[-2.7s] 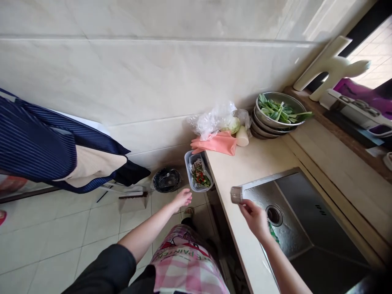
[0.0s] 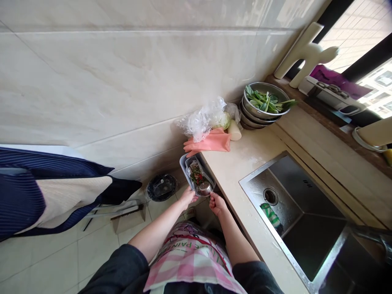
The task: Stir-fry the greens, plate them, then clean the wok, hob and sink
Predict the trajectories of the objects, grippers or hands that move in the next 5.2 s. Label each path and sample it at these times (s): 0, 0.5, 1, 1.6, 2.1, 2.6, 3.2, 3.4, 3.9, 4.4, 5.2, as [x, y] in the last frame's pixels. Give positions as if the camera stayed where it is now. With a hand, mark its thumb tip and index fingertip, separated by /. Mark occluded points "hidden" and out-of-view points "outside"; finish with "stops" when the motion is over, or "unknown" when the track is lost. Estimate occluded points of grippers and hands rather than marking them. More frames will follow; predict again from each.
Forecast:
metal sink strainer basket: [204, 189] [207, 182] [204, 186] [206, 188] [213, 187] [219, 191] [270, 204] [286, 203] [273, 196] stops
green and white striped dishcloth: [270, 215] [270, 215] [270, 215] [270, 215] [270, 215] [270, 215] [270, 215] [270, 215] [270, 215] [270, 215] [293, 221]
chrome faucet lever: hidden hidden hidden hidden hidden hidden [371, 233] [371, 233] hidden hidden [377, 239]
left hand: [199, 188]/[197, 186] [194, 193]/[189, 188] [193, 193]/[192, 191] [199, 190]/[200, 190] [199, 180]/[198, 181] [202, 185]/[202, 185] [205, 180]/[204, 173] [208, 187]/[204, 181] [222, 207]/[213, 199] [228, 216]/[220, 206] unknown
right hand: [209, 188]/[213, 194] [207, 194]/[205, 194] [205, 195]/[205, 196] [205, 198]/[203, 199] [214, 196]/[211, 196] [218, 200]/[215, 201] [269, 215]/[266, 212] [287, 210]/[283, 209] [276, 204]/[272, 200] [284, 199]/[279, 198] [388, 253]/[382, 242]

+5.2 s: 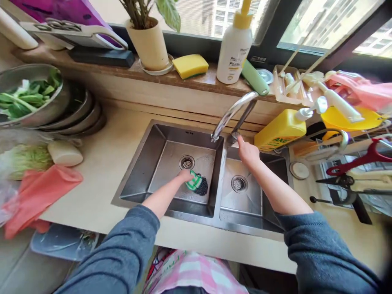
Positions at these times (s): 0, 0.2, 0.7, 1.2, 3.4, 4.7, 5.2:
green and white striped dishcloth: [198, 174] [201, 172] [198, 156] [201, 152] [207, 162] hidden [190, 175]
right hand: [241, 145]/[239, 138] [238, 146]/[238, 138] [208, 147]/[202, 150] [200, 153]/[200, 148] [210, 157]/[214, 153] unknown

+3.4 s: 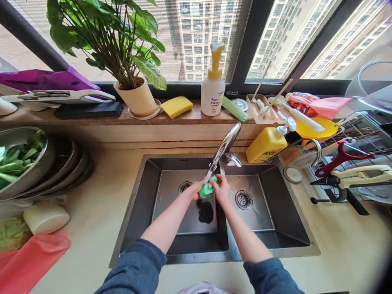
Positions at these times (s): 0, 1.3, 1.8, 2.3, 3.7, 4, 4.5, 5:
green and white striped dishcloth: [208, 187] hidden [192, 197] hidden [204, 221] [207, 211] [216, 200] [224, 190]

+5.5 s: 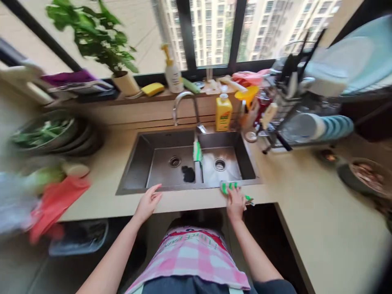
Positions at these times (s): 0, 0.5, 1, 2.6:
green and white striped dishcloth: [235, 191] [139, 199] [162, 173] [138, 152]
left hand: [161, 193]/[160, 186] [115, 194]/[118, 188] [116, 187]/[122, 184] [93, 217]/[101, 214]
right hand: [228, 194]/[224, 188] [141, 204]/[137, 205] [162, 168]/[165, 168] [141, 143]/[144, 148]

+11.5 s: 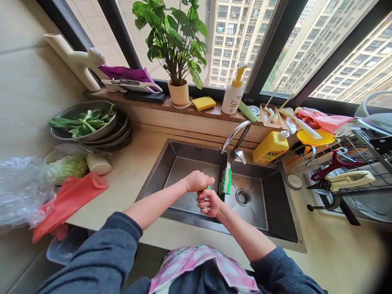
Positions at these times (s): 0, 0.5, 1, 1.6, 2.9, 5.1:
green and white striped dishcloth: [208, 191] [198, 193] [192, 197] [219, 200] hidden hidden
left hand: [207, 186]/[207, 185] [194, 189]/[196, 197] [188, 194]/[187, 191] [202, 197]/[200, 191] unknown
right hand: [200, 198]/[204, 197] [210, 191]/[208, 189] [195, 197]/[197, 201] [236, 202]/[235, 201] outside unknown

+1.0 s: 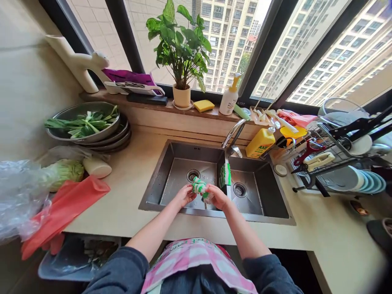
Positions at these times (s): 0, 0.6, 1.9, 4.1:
green and white striped dishcloth: [200, 188] [225, 186] hidden hidden
left hand: [194, 187]/[192, 184] [210, 186]/[208, 181] unknown
right hand: [205, 185]/[206, 189] [240, 185]/[238, 185] outside unknown

